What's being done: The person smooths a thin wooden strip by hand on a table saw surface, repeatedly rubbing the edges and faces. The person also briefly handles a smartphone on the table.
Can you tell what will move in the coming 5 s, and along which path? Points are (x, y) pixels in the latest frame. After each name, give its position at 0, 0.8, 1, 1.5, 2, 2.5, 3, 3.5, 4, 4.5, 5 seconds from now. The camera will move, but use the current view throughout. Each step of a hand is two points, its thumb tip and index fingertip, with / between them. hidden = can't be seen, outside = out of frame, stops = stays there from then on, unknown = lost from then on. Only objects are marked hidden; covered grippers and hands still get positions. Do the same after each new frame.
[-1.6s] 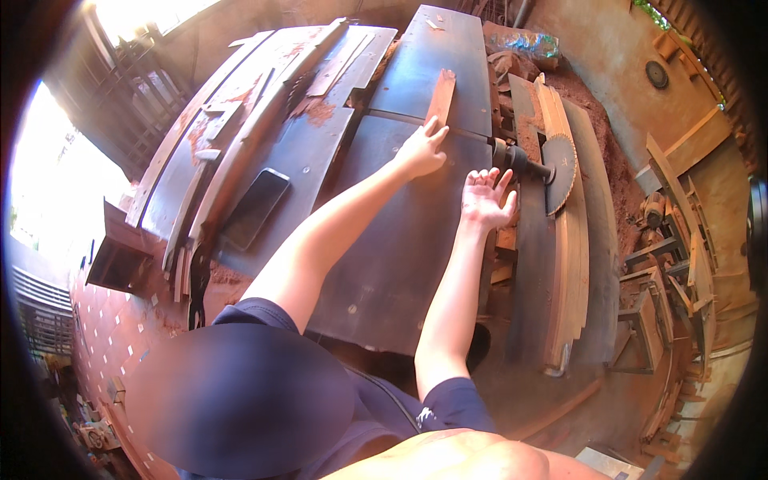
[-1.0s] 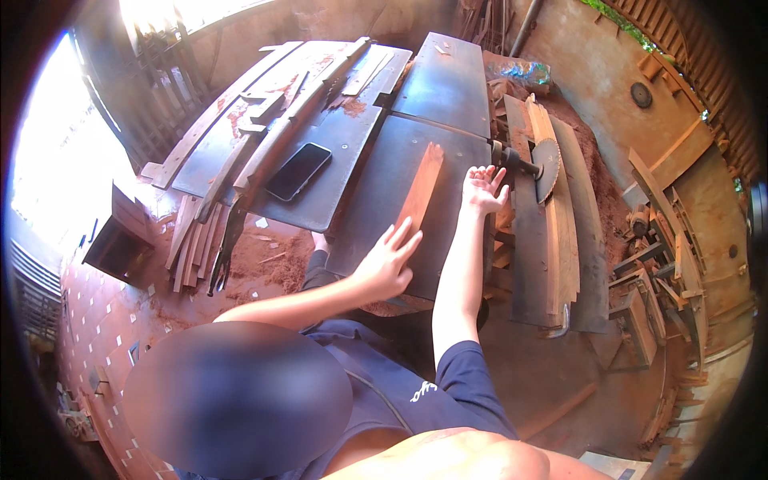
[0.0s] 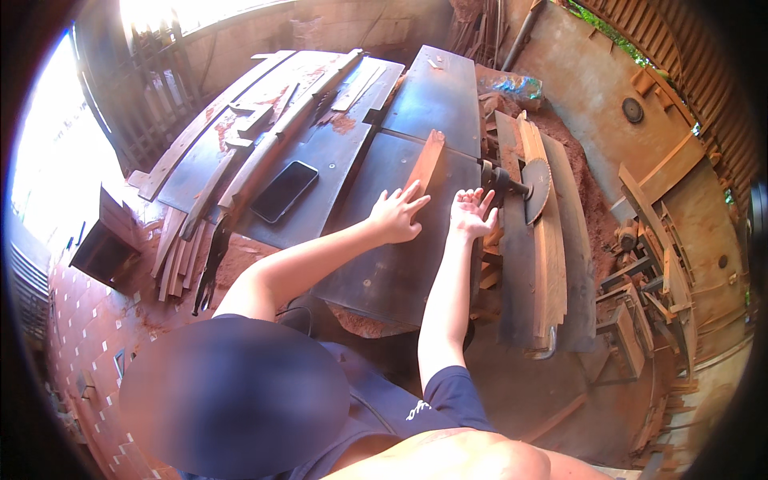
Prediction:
short reddish-brown wooden strip: (422, 172) (442, 129) (448, 122) (452, 105) (451, 107) (442, 146) (402, 236) (394, 246) (429, 176) (447, 143) (460, 122)
left hand: (415, 228)/(428, 198) (439, 176)/(446, 151) (442, 165)/(450, 143) (449, 136)/(455, 123) (448, 137)/(455, 126) (437, 193)/(447, 174) (372, 314)/(394, 291) (363, 328)/(384, 303) (408, 230)/(426, 208) (435, 188)/(447, 169) (453, 156)/(461, 141)

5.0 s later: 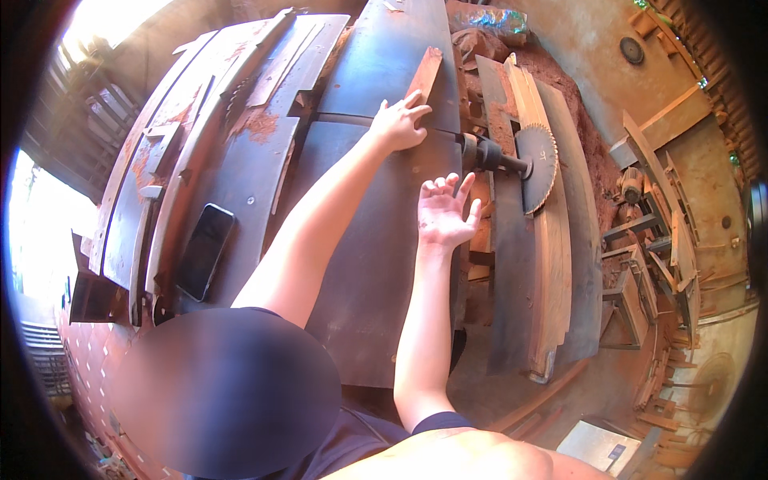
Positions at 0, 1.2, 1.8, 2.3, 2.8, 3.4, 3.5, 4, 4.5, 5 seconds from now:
short reddish-brown wooden strip: (422, 80) (408, 131) (338, 301) (341, 308) (358, 229) (380, 136) (386, 127) (395, 79) (395, 62) (395, 66)
left hand: (417, 130)/(426, 106) (412, 190)/(421, 168) (335, 388)/(348, 368) (329, 387)/(342, 363) (346, 297)/(354, 249) (377, 194)/(382, 153) (382, 183)/(386, 144) (400, 127)/(396, 95) (417, 92)/(409, 63) (401, 108)/(400, 78)
right hand: (480, 198)/(469, 173) (499, 207)/(489, 180) (487, 201)/(477, 177) stops

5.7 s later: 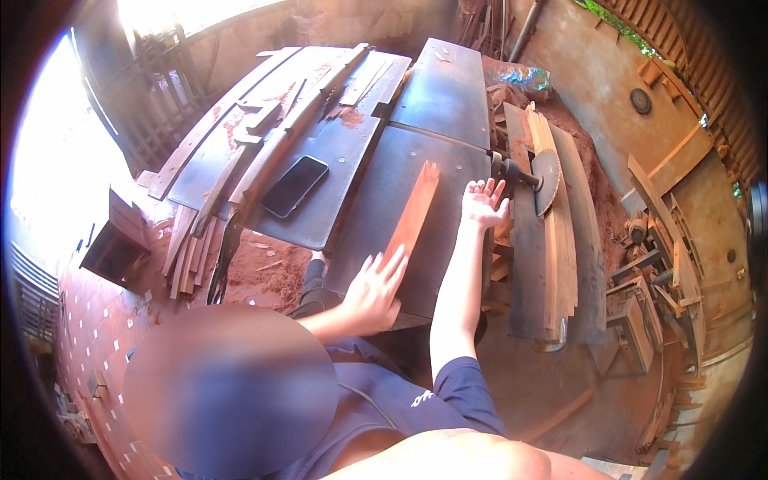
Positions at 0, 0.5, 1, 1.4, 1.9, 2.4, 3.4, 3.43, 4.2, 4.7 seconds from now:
short reddish-brown wooden strip: (412, 218) (411, 237) (436, 148) (450, 114) (448, 103) (446, 94) (416, 222) (412, 228) (435, 160) (448, 129)
left hand: (391, 297)/(402, 255) (384, 317)/(401, 276) (424, 195)/(435, 165) (445, 149)/(451, 129) (449, 112)/(451, 96) (448, 124)/(453, 121) (392, 305)/(408, 288) (387, 312)/(405, 295) (427, 217)/(440, 187) (442, 174)/(452, 149)

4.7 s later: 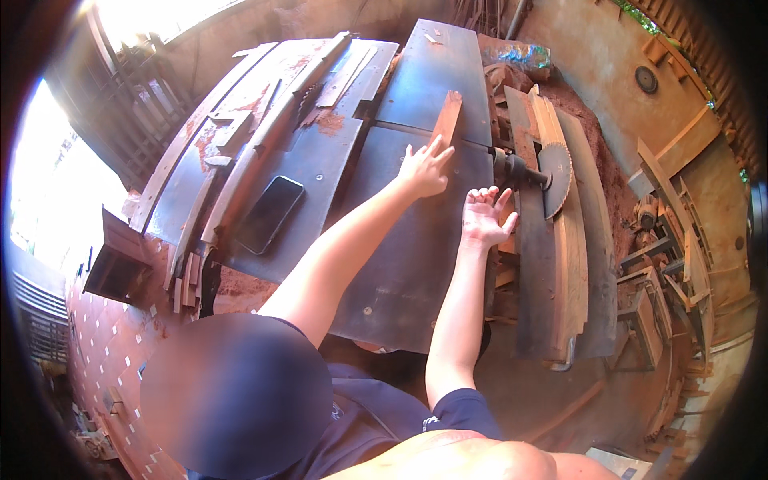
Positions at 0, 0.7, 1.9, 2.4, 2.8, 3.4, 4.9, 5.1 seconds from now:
short reddish-brown wooden strip: (444, 126) (450, 83) (375, 284) (376, 284) (382, 269) (425, 142) (442, 106) (442, 152)
left hand: (440, 179)/(450, 148) (452, 115)/(452, 94) (358, 370)/(365, 327) (361, 369)/(368, 325) (369, 352)/(382, 313) (432, 199)/(435, 164) (446, 151)/(451, 128) (436, 212)/(447, 183)
right hand: (519, 213)/(508, 189) (513, 208)/(506, 184) (518, 205)/(508, 183) (518, 202)/(508, 182) (520, 205)/(509, 185) (516, 208)/(507, 185) (507, 196)/(496, 174) (514, 199)/(504, 177)

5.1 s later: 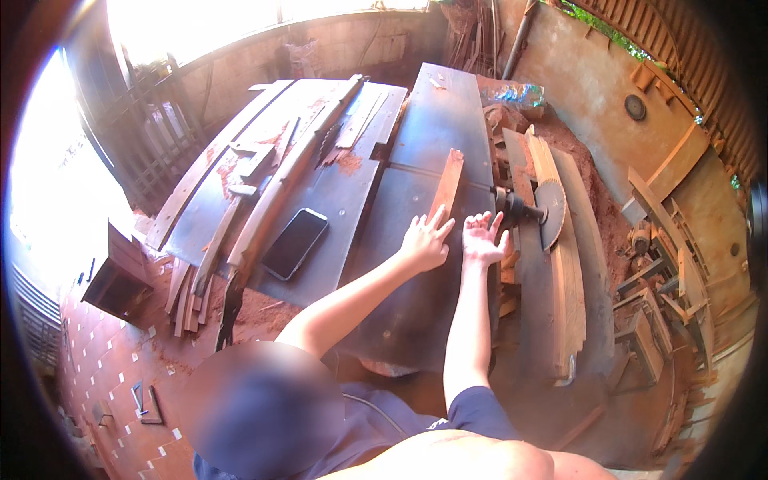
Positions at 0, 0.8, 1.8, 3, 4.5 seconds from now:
short reddish-brown wooden strip: (445, 192) (412, 301) (451, 182) (449, 148) (428, 260)
left hand: (440, 246)/(450, 220) (386, 386)/(408, 357) (446, 227)/(454, 212) (450, 188)/(457, 171) (381, 266)/(384, 242)
right hand: (510, 231)/(500, 213) (505, 235)/(496, 216) (503, 222)/(495, 209) (509, 225)/(502, 209) (406, 329)/(421, 286)

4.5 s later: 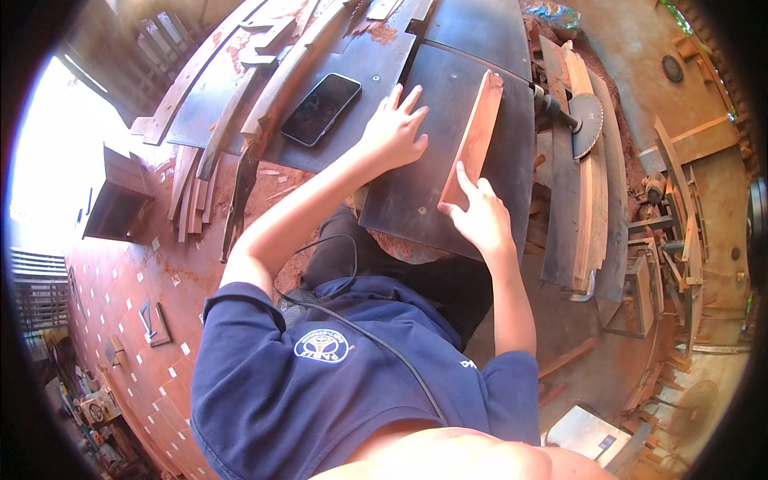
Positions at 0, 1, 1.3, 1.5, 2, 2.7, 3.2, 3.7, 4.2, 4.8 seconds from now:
short reddish-brown wooden strip: (475, 138) (487, 46) (478, 49) (474, 70) (460, 185) (478, 84) (477, 59) (479, 176) (483, 134) (494, 55)
left hand: (422, 138)/(427, 113) (456, 118)/(451, 94) (452, 105)/(445, 81) (455, 102)/(443, 77) (444, 94)/(436, 89) (451, 110)/(448, 100) (444, 85)/(427, 73) (453, 85)/(431, 72) (440, 62)/(438, 61) (460, 75)/(462, 83)
right hand: (444, 208)/(464, 165) (462, 62)/(476, 47) (472, 83)/(478, 61) (468, 113)/(473, 86) (433, 280)/(447, 231) (459, 130)/(475, 106) (464, 96)/(477, 80) (456, 265)/(479, 233) (458, 207)/(483, 178) (481, 94)/(500, 76)

